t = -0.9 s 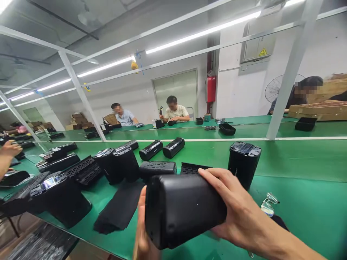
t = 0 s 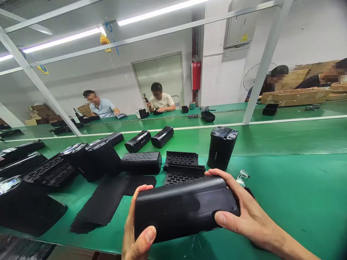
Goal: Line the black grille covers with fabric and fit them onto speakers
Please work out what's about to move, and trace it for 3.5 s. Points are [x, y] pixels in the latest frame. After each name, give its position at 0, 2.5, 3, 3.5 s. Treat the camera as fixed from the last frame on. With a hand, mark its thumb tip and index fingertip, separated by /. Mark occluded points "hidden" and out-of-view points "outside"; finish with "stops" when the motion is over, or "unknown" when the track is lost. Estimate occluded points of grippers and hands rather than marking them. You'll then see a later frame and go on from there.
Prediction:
black speaker with grille: [187, 208] hidden hidden [247, 133]
black speaker body: [162, 136] [162, 136] [162, 136] [183, 130]

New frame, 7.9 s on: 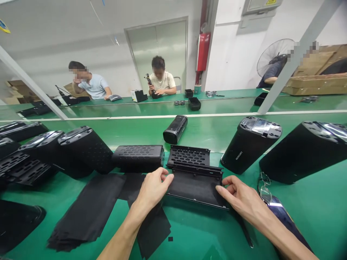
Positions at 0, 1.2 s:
black slotted grille cover: [195, 186] [211, 232]
black fabric sheet: [195, 189] [212, 236]
left hand: [172, 176]/[170, 179] [170, 214]/[168, 209]
right hand: [218, 186]/[223, 188] [236, 209]/[235, 220]

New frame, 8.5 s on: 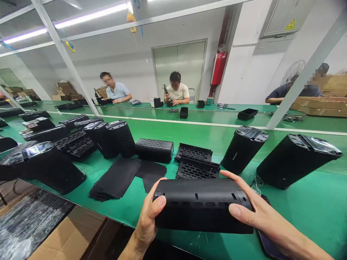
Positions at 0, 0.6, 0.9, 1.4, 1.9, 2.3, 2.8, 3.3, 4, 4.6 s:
black speaker body: [203, 205] [198, 207] [198, 181] [203, 151] [206, 134] stops
black slotted grille cover: [203, 215] [197, 209] [198, 184] [203, 151] [206, 131] stops
black slotted grille cover: [197, 170] [197, 170] [197, 170] [197, 170] [197, 170] [197, 170] [199, 171] [199, 179] [203, 202] [205, 203]
black fabric sheet: [149, 199] [149, 199] [149, 199] [157, 188] [159, 187] [185, 179] [197, 175] [199, 182] [203, 204] [205, 204]
left hand: [163, 193]/[166, 177] [162, 197]/[162, 174] [145, 173]/[148, 160] [159, 199]/[158, 201] [164, 182]/[165, 194] [175, 182]/[179, 185] [181, 166]/[179, 169] [180, 169]/[173, 177] [178, 190]/[170, 200] [178, 192]/[172, 201]
right hand: [229, 197]/[223, 173] [228, 201]/[220, 175] [211, 169]/[210, 153] unknown

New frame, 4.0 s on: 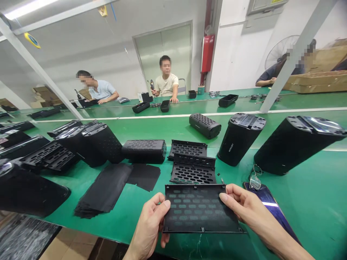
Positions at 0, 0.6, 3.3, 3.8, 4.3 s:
black speaker body with logo: [240, 139] [240, 139] [185, 195] [187, 191] [182, 189]
black slotted grille cover: [201, 209] [203, 209] [177, 176] [178, 176] [180, 174]
left hand: [171, 198]/[164, 209] [171, 201]/[166, 210] [162, 244]/[181, 182] [171, 224]/[184, 182] [161, 213]/[167, 166]
right hand: [221, 190]/[227, 202] [225, 191]/[224, 201] [183, 214]/[172, 162] [183, 206]/[175, 160] [200, 223]/[213, 158]

